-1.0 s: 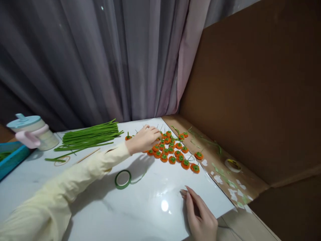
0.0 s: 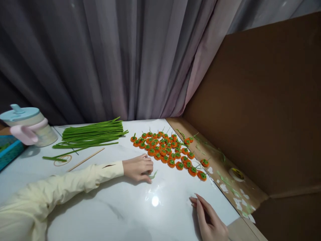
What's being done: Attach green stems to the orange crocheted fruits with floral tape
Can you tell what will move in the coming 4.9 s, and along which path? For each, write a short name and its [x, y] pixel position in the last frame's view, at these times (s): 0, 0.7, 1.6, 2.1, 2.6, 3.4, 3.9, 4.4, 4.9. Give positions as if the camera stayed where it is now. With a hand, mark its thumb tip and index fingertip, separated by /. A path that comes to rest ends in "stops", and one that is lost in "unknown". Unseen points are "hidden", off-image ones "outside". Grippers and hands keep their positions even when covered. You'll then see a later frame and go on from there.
left hand: [152, 184]/[147, 175] [138, 171]/[134, 173] [133, 170]/[132, 172] [134, 163]/[130, 167] [134, 161]/[129, 169] [136, 164]/[131, 174] [135, 163]/[135, 163] [133, 164]/[132, 168] [134, 163]/[131, 167]
right hand: [199, 203]/[196, 198] [157, 188]/[152, 186] [133, 165]/[133, 171] [135, 160]/[131, 161] [135, 159]/[134, 163] [135, 158]/[135, 163] [135, 160]/[135, 164] [133, 161]/[134, 166] [133, 162]/[134, 166]

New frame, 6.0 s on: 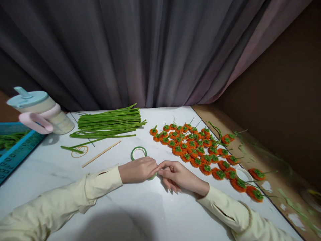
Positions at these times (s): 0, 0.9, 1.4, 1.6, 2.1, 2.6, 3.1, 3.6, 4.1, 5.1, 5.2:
green floral tape roll: [139, 154] [139, 154] [139, 154] [139, 154] [139, 154] [139, 154] [139, 154] [139, 154] [139, 154] [163, 174] [174, 197]
left hand: [158, 170]/[153, 174] [157, 171]/[154, 175] [157, 167]/[155, 172] [156, 165]/[153, 172] [157, 166]/[153, 172] [157, 163]/[150, 172] [158, 171]/[153, 176] [155, 176]/[149, 179] [155, 178]/[148, 180] [117, 187]/[135, 191] [122, 189]/[141, 193]
right hand: [157, 170]/[157, 174] [159, 170]/[159, 174] [159, 169]/[159, 172] [159, 170]/[159, 173] [158, 169]/[157, 172] [159, 168]/[159, 171] [160, 166]/[162, 167] [159, 170]/[160, 173] [160, 169]/[161, 179] [161, 183]/[151, 176] [168, 192]/[160, 184]

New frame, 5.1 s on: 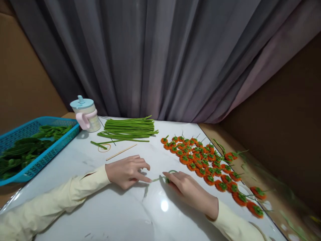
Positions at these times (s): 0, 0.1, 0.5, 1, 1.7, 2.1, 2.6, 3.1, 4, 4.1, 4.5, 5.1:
green floral tape roll: [172, 176] [180, 198] [186, 200] stops
orange crocheted fruit with green stem: [164, 140] [164, 140] [164, 140] [165, 141] [157, 160] [159, 161] [159, 165] [159, 166] [159, 164] [159, 165] [159, 167] [158, 169]
left hand: [137, 177]/[151, 182] [142, 179]/[156, 184] [164, 198]/[154, 184] [166, 145]/[168, 138] [161, 160]/[160, 160] [161, 164]/[164, 157] [158, 169]/[162, 162] [158, 169]/[164, 164] [160, 165]/[163, 164] [160, 165]/[163, 164] [161, 165]/[162, 166] [161, 165]/[160, 168]
right hand: [171, 182]/[163, 175] [177, 191]/[169, 184] [165, 193]/[159, 187] [158, 178]/[161, 179] [166, 161]/[165, 167] [166, 160]/[166, 165] [165, 161]/[164, 168] [164, 162]/[164, 167] [164, 163]/[164, 165] [164, 163]/[164, 165] [164, 164]/[165, 166] [168, 170]/[161, 168]

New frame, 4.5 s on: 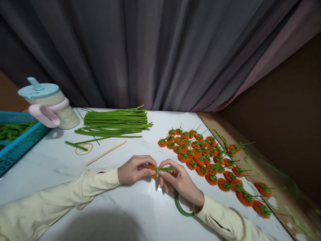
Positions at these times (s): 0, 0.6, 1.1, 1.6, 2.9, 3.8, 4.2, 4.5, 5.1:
orange crocheted fruit with green stem: [153, 171] [151, 174] [149, 180] [149, 180] [152, 176] [149, 179] [149, 175] [152, 175] [152, 172]
left hand: [155, 171]/[156, 171] [155, 172]/[154, 173] [153, 174]/[153, 176] [153, 175]/[152, 181] [155, 182]/[153, 175] [155, 175]/[153, 174] [155, 171]/[151, 174] [153, 188]/[158, 173] [155, 180]/[154, 175]
right hand: [159, 170]/[160, 171] [164, 176]/[156, 174] [164, 185]/[154, 177] [163, 190]/[153, 180] [159, 180]/[159, 179] [162, 183]/[155, 179] [162, 184]/[155, 179] [158, 177]/[158, 181] [159, 179]/[159, 180]

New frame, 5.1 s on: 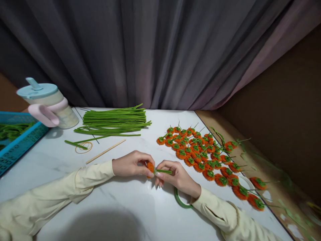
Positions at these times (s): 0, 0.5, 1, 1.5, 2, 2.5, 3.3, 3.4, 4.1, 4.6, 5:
orange crocheted fruit with green stem: [150, 168] [148, 171] [148, 171] [150, 172] [146, 179] [149, 170] [143, 180] [143, 180] [143, 182] [142, 184] [142, 177]
left hand: [154, 176]/[153, 171] [155, 172]/[151, 172] [156, 162]/[150, 174] [155, 176]/[155, 174] [154, 178]/[151, 177] [155, 183]/[153, 172] [149, 177]/[148, 182] [148, 176]/[148, 183] [150, 173]/[151, 178] [149, 183]/[148, 183] [146, 178]/[146, 185]
right hand: [157, 175]/[157, 176] [157, 175]/[154, 174] [159, 178]/[153, 176] [157, 170]/[156, 174] [158, 180]/[153, 180] [158, 178]/[153, 178] [159, 186]/[151, 178] [160, 188]/[152, 179] [159, 177]/[153, 177] [157, 184]/[150, 178] [155, 182]/[150, 182]

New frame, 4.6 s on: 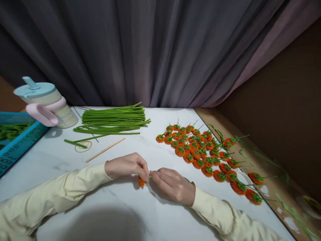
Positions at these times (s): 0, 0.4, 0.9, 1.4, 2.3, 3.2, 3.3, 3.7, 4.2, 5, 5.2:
orange crocheted fruit with green stem: [142, 181] [142, 174] [143, 175] [146, 171] hidden [142, 175] [142, 174] hidden hidden hidden hidden
left hand: [149, 179]/[148, 180] [145, 175]/[146, 182] [148, 183]/[146, 177] [149, 175]/[149, 179] [154, 173]/[151, 171] [148, 179]/[144, 180] [147, 177]/[144, 181] [144, 175]/[140, 183] [147, 173]/[146, 177] [147, 176]/[140, 182] [149, 173]/[150, 175]
right hand: [156, 181]/[149, 175] [155, 178]/[149, 179] [157, 180]/[148, 175] [155, 172]/[153, 174] [155, 170]/[152, 175] [154, 180]/[148, 180] [154, 179]/[148, 180] [156, 182]/[146, 179] [157, 179]/[149, 176] [158, 182]/[150, 175] [156, 178]/[149, 174]

